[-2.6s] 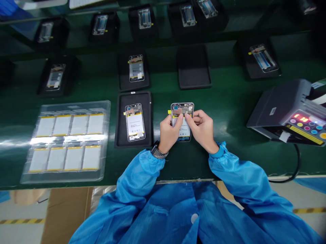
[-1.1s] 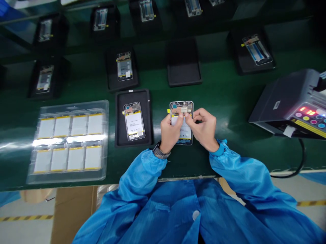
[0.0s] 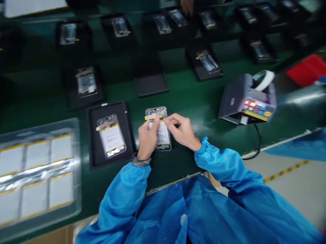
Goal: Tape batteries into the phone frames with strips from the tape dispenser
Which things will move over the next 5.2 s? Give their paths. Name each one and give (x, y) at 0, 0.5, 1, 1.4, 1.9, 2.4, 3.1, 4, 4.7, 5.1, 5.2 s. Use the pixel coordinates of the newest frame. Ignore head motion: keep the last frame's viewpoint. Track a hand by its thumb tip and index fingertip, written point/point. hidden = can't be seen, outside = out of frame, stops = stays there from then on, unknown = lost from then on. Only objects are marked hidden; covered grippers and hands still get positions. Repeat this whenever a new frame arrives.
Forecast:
phone frame with white battery: (158, 127) (163, 124) (164, 123) (162, 123) (161, 124) (162, 123) (162, 123) (157, 123) (138, 87) (114, 69) (112, 70)
phone frame with blue adhesive strips: (208, 62) (208, 62) (208, 62) (208, 62) (208, 62) (208, 62) (208, 62) (208, 62) (208, 62) (184, 62) (182, 62)
small white tape strip: (244, 120) (244, 120) (245, 120) (240, 125) (170, 135) (169, 134) (170, 134) (167, 134) hidden hidden hidden
left hand: (160, 116)/(161, 122) (160, 119)/(160, 117) (168, 125)/(164, 118) (167, 124)/(165, 118) (166, 124)/(163, 118) (166, 124)/(163, 118) (166, 124)/(163, 118) (161, 124)/(158, 116) (136, 92)/(129, 86) (119, 74)/(112, 70) unknown
right hand: (165, 120)/(166, 125) (256, 125)/(254, 128) (245, 120)/(245, 124) (238, 125)/(238, 127) (171, 135)/(175, 137) (170, 135)/(174, 137) (170, 136)/(175, 137) (164, 135)/(170, 129) (146, 102)/(150, 96) (179, 71)/(186, 64) (177, 73)/(185, 65)

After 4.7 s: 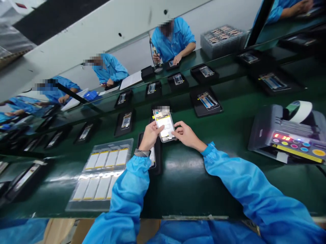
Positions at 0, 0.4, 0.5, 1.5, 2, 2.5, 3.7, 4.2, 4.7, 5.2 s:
phone frame with white battery: (165, 125) (157, 110) (155, 111) (139, 121) stops
phone frame with blue adhesive strips: (208, 101) (203, 100) (202, 100) (198, 107) (193, 120) (185, 142) (183, 146) (187, 152) (188, 154) (187, 156)
white battery with yellow edges: hidden hidden hidden hidden (108, 144) (179, 142) (185, 148) (189, 156) (190, 159) (189, 161)
left hand: (166, 124)/(163, 120) (159, 111)/(156, 109) unknown
right hand: (172, 130)/(175, 126) (201, 105)/(208, 99) (201, 106)/(208, 99) (194, 108)/(205, 95) unknown

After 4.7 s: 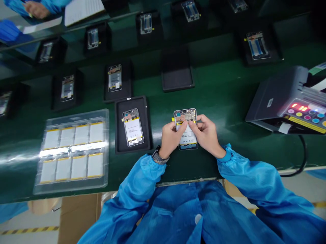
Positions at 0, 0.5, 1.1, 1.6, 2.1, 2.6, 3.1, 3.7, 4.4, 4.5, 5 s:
phone frame with blue adhesive strips: (186, 129) (184, 131) (185, 131) (185, 132) (183, 132) (194, 135) (188, 125) stops
white battery with yellow edges: (186, 133) (185, 135) (186, 136) (186, 137) (183, 136) (194, 137) (189, 126) stops
small white tape strip: (285, 127) (285, 127) (285, 127) (285, 127) (285, 127) (285, 127) (285, 127) (282, 128) (198, 134) stops
left hand: (187, 122)/(187, 127) (187, 123)/(185, 125) (188, 124)/(186, 128) (188, 125)/(186, 129) (185, 120)/(185, 124) (193, 135)/(194, 126) (189, 128)/(186, 120) (189, 129)/(187, 119) (191, 132)/(186, 119) stops
right hand: (189, 123)/(191, 123) (188, 125)/(194, 130) (188, 124)/(194, 130) (187, 125)/(197, 132) (189, 127)/(188, 127) (213, 123)/(210, 126) (289, 126)/(286, 134) (280, 130)/(284, 132) (197, 135)/(201, 139) stops

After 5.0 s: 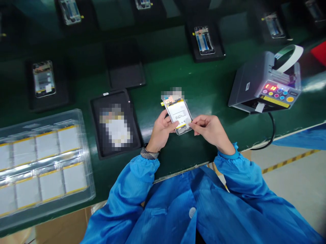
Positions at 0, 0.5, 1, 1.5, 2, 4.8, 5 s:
phone frame with blue adhesive strips: (177, 113) (177, 113) (177, 113) (178, 114) (172, 111) (68, 72) (68, 72)
phone frame with blue adhesive strips: (204, 40) (204, 40) (204, 40) (204, 40) (204, 40) (183, 54) (175, 101)
white battery with yellow edges: (178, 115) (178, 114) (178, 114) (179, 116) (173, 112) (69, 76) (69, 76)
left hand: (182, 122)/(175, 109) (182, 122)/(175, 109) (183, 122)/(175, 109) (182, 122)/(175, 110) (176, 119)/(168, 106) outside outside/(6, 132)
right hand: (187, 125)/(191, 127) (186, 125)/(191, 127) (185, 124)/(191, 127) (183, 127)/(190, 125) (176, 122)/(181, 121) (196, 58)/(196, 53) (189, 97)/(188, 91)

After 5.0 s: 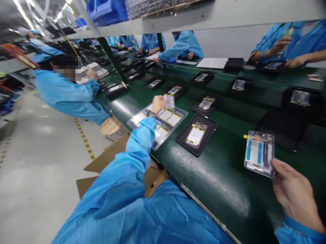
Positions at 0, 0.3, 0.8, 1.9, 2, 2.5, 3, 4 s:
phone frame with blue adhesive strips: (259, 154) (249, 156) (245, 154) (239, 158) (241, 161) stops
white battery with yellow edges: (169, 102) (233, 145) (242, 155) (238, 160) (240, 164) stops
left hand: (172, 105)/(173, 105) (229, 141)/(228, 138) (242, 152)/(236, 148) (246, 153)/(241, 156) (248, 156)/(243, 158) (248, 159)/(244, 160) (249, 159)/(244, 160) (247, 158)/(241, 161)
right hand: (270, 163)/(272, 160) (256, 164)/(255, 163) (255, 162)/(250, 162) (247, 159)/(244, 164) (252, 158)/(248, 167) (250, 159)/(246, 169) (249, 159)/(251, 173) (248, 160)/(250, 172)

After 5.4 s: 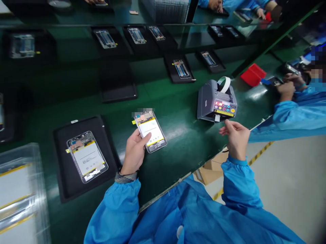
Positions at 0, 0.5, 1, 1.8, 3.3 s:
white battery with yellow edges: (151, 131) (150, 133) (151, 132) (150, 132) (144, 129)
small white tape strip: (218, 118) (217, 119) (168, 139) (158, 141) hidden
left hand: (154, 133)/(150, 124) (155, 134)/(150, 127) (155, 134)/(150, 126) (155, 134)/(150, 126) (154, 136)/(142, 125)
right hand: (225, 119)/(225, 124) (218, 118)/(219, 122) (171, 139)/(172, 141) (159, 141)/(162, 143) (148, 129)/(152, 134)

